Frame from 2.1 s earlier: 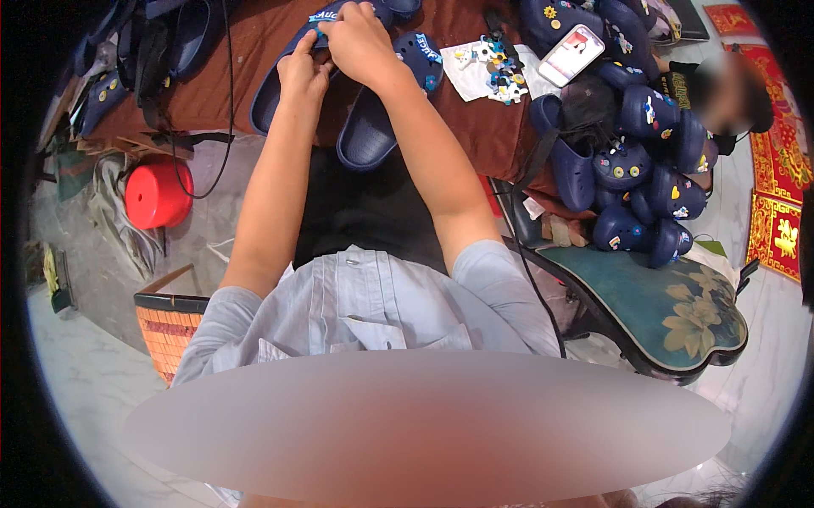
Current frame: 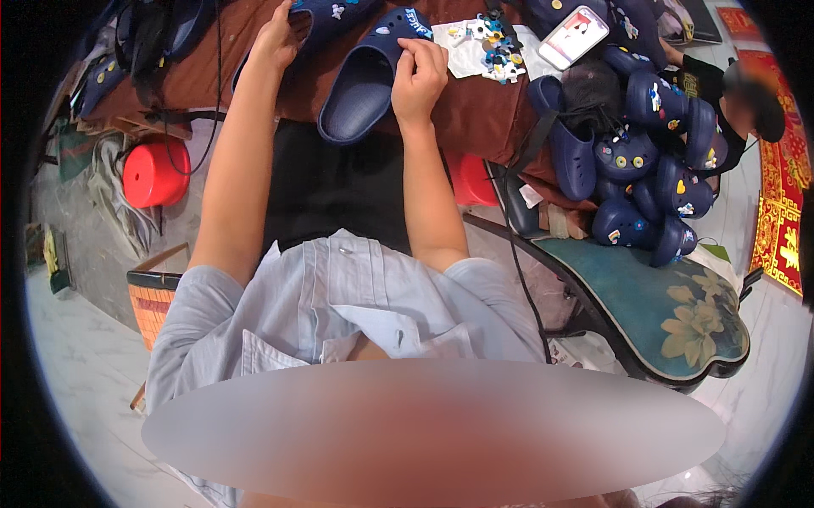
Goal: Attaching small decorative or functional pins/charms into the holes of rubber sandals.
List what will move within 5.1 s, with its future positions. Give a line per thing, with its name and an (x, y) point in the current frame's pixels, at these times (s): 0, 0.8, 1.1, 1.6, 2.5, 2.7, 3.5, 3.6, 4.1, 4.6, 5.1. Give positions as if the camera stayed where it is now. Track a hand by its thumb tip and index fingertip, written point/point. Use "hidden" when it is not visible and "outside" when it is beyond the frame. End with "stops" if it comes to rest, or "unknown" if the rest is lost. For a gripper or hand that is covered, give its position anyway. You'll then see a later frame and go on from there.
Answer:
navy clog with blue flower charms: (308, 28) (303, 36) (318, 46) stops
small shoe charm: hidden hidden hidden hidden hidden hidden hidden hidden (498, 55) (492, 53) (444, 69)
left hand: (283, 7)/(298, 11) (328, 47)/(316, 47) (370, 71)/(346, 64) (358, 72)/(348, 50) stops
right hand: (411, 52)/(405, 44) (422, 96)/(446, 74) (390, 103)/(420, 70) (404, 98)/(423, 76) (512, 97)/(515, 90) (527, 72)/(527, 66) (506, 60)/(509, 55) (505, 60)/(508, 56) (502, 60)/(508, 53) (496, 59)/(505, 54) (450, 77)/(454, 71)

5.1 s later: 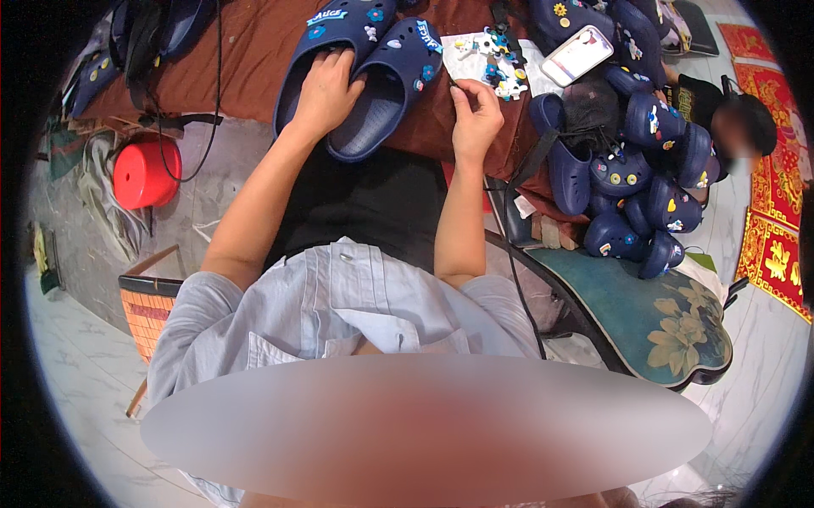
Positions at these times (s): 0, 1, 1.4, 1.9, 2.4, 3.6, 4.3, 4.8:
navy clog with blue flower charms: (328, 53) (326, 59) (328, 58) (329, 59) (327, 54) (320, 56) (326, 56) (311, 35)
navy clog with Alice and white charms: (385, 88) (385, 88) (385, 88) (385, 88) (382, 92) (384, 90) (390, 89) (381, 61)
small shoe charm: (453, 83) (417, 47) (407, 32) (404, 35) (401, 35) hidden hidden hidden
left hand: (362, 78)/(351, 55) (367, 80)/(357, 55) (368, 80)/(358, 55) (369, 81)/(360, 54) (366, 80)/(356, 54) (361, 78)/(351, 54) (369, 86)/(360, 63) (352, 55)/(335, 46)
right hand: (458, 91)/(463, 85) (425, 55)/(429, 48) (416, 36)/(419, 30) (415, 42)/(413, 35) (410, 41)/(411, 36) (404, 44)/(402, 20) (478, 65)/(481, 64) (467, 80)/(469, 79)

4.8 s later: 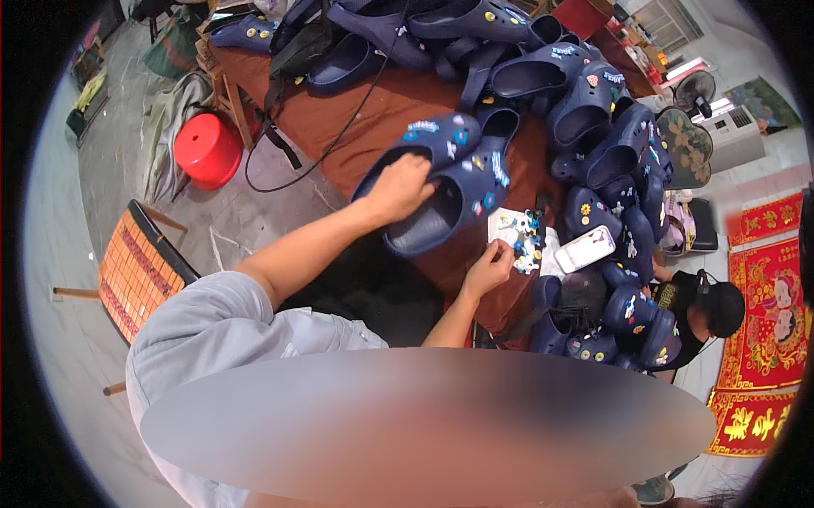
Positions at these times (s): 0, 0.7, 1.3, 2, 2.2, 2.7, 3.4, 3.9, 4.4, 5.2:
left hand: (433, 188)/(425, 174) outside (511, 12)/(502, 1) (495, 57)/(507, 46) (428, 99)/(450, 86) (392, 172)/(406, 156) (397, 174)/(403, 165) (396, 179)/(403, 168) (394, 188)/(401, 177) (394, 194)/(401, 182)
right hand: (498, 244)/(499, 244) (481, 243)/(482, 242) (476, 243)/(478, 242) (479, 235)/(479, 236) (479, 233)/(480, 234) (477, 231)/(479, 234) (478, 230)/(480, 232) (479, 234)/(480, 235) (477, 240)/(478, 241) (590, 124)/(631, 124)

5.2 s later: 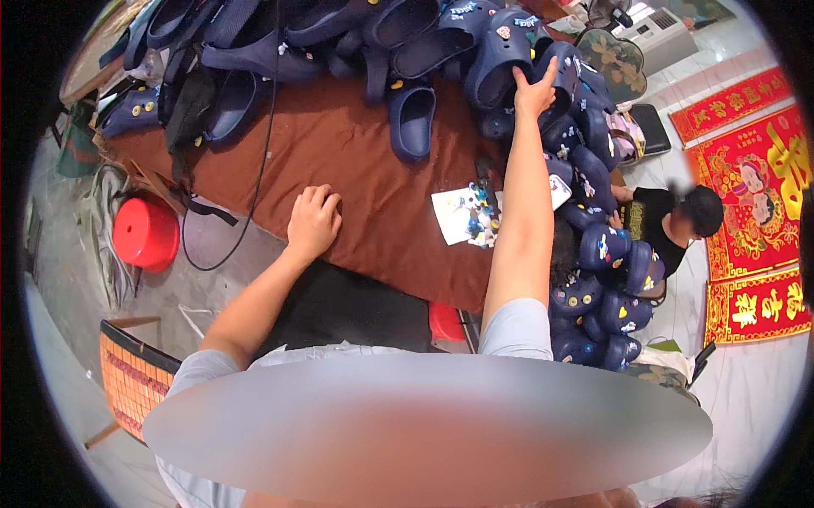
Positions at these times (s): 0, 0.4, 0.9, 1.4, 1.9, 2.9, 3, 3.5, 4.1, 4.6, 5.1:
navy clog with pink, yellow and green charms: (501, 61) (516, 57) (350, 199) (326, 208) (327, 204) (336, 186) (336, 186) (334, 191) (333, 174) (318, 167) (316, 169)
navy clog with Alice and red charms: (557, 81) (568, 77) (414, 182) (385, 219) (385, 219) (385, 219) (385, 219) (384, 218) (375, 208) (366, 193) (365, 195)
left hand: (340, 211)/(343, 197) (342, 211)/(344, 196) (317, 203)/(313, 166) (322, 200)/(304, 169) (319, 192)/(308, 166) (338, 228)/(346, 213) (338, 228)/(346, 211) (356, 223)/(381, 193) (344, 193)/(381, 163) (333, 185)/(361, 152) (337, 184)/(361, 155)
right hand: (525, 73)/(569, 64) (539, 73)/(548, 71) (388, 185)/(396, 174) (417, 234)/(421, 223) (434, 239)/(436, 232) (472, 258)/(473, 253) (472, 259)/(473, 254) (461, 258)/(462, 255) (461, 256)/(461, 253) (457, 255)/(457, 250) (454, 255)/(454, 251)

